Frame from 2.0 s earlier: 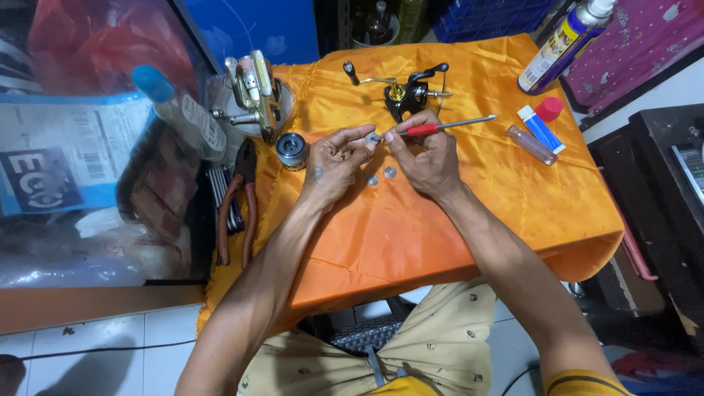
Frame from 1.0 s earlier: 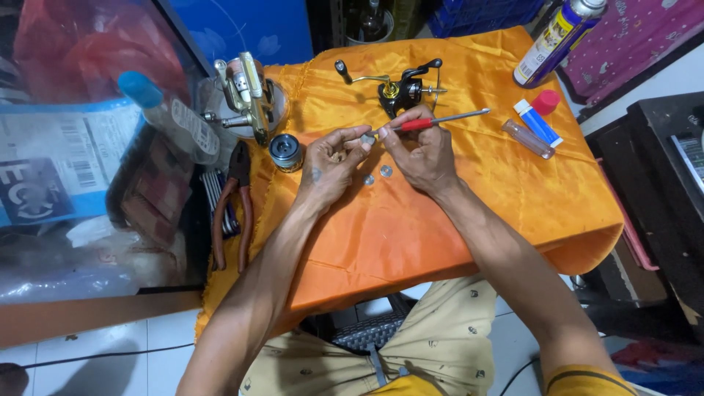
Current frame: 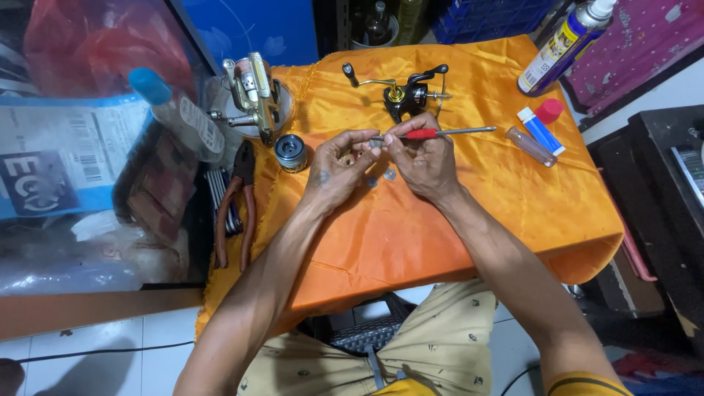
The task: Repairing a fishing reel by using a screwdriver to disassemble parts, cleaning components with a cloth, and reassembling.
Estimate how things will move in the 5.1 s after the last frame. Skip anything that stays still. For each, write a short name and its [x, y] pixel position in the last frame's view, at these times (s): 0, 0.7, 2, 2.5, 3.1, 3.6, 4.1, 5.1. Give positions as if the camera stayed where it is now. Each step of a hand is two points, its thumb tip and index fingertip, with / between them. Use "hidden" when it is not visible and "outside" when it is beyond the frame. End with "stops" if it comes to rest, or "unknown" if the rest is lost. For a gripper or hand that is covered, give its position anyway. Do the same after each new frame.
red-grip screwdriver shaft: [431, 133] [433, 130] [435, 129] [431, 133] [430, 131] [425, 147] [428, 138] [428, 135]

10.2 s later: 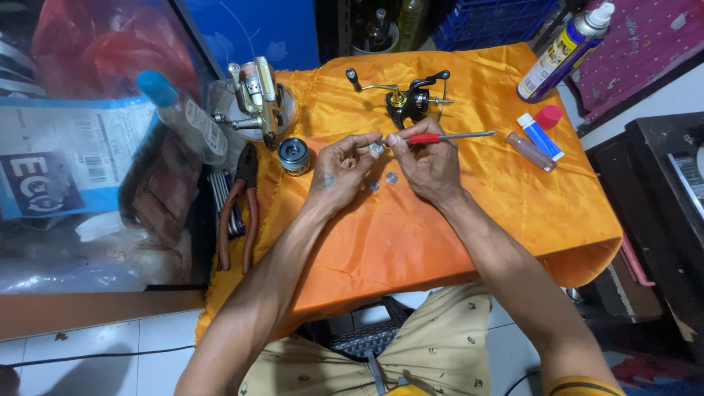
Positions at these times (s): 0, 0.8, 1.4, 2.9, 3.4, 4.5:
red-grip screwdriver shaft: [433, 137] [429, 137] [448, 134] [442, 137] stops
right hand: [392, 138]/[401, 136] [386, 143]/[397, 141] [403, 128]/[412, 129] [397, 133]/[406, 134] stops

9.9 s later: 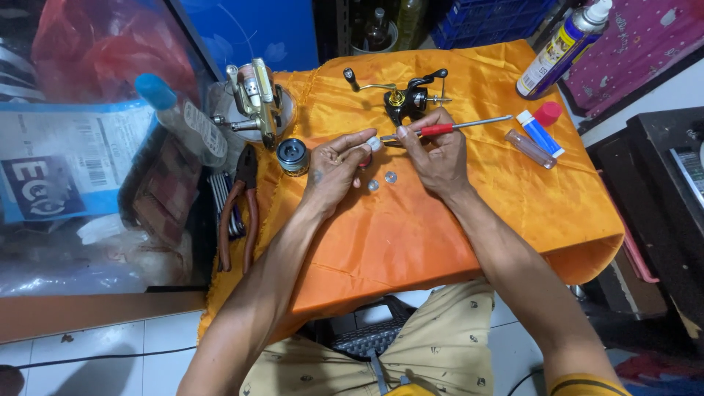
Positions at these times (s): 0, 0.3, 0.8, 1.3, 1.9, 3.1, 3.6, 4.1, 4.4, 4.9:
red-grip screwdriver shaft: [445, 129] [442, 130] [438, 131] [439, 131] [438, 130] [431, 135] [432, 138] [429, 135] [424, 119] [433, 129]
clear screwdriver handle: [531, 148] [531, 148] [531, 148] [531, 148] [531, 148] [527, 143] [549, 153] [550, 160] stops
blue and white tube: [540, 133] [540, 133] [540, 133] [540, 133] [540, 133] [534, 124] [557, 146] stops
right hand: [401, 128]/[409, 130] [399, 130]/[408, 130] [394, 135]/[404, 136] [392, 134]/[403, 134] [393, 134]/[403, 134] [516, 151]/[528, 137] [537, 159]/[565, 146] [412, 180]/[421, 147] [398, 130]/[393, 122] [411, 126]/[405, 124]

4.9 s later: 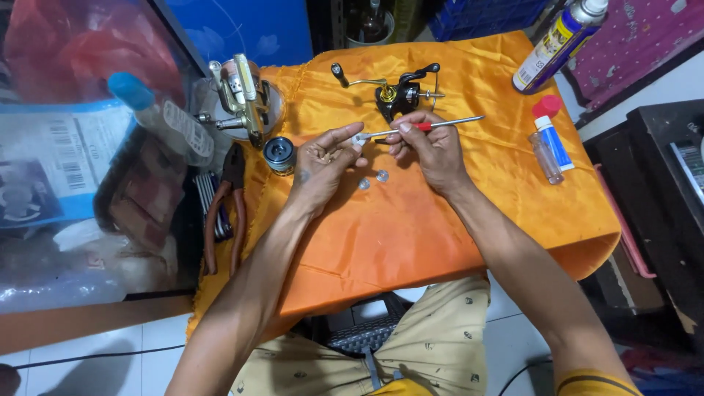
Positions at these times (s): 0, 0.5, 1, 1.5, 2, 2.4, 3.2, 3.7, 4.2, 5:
red-grip screwdriver shaft: [424, 128] [422, 134] [425, 132] [424, 134] [439, 126] [425, 136] [448, 122] [429, 130] [425, 133] [494, 134]
right hand: [401, 124]/[396, 122] [396, 131]/[392, 128] [400, 129]/[395, 124] [398, 129]/[393, 126] [417, 120]/[412, 121] [399, 131]/[396, 129] [428, 114]/[419, 115] [407, 124]/[401, 125] [402, 127]/[397, 129] [482, 135]/[488, 123]

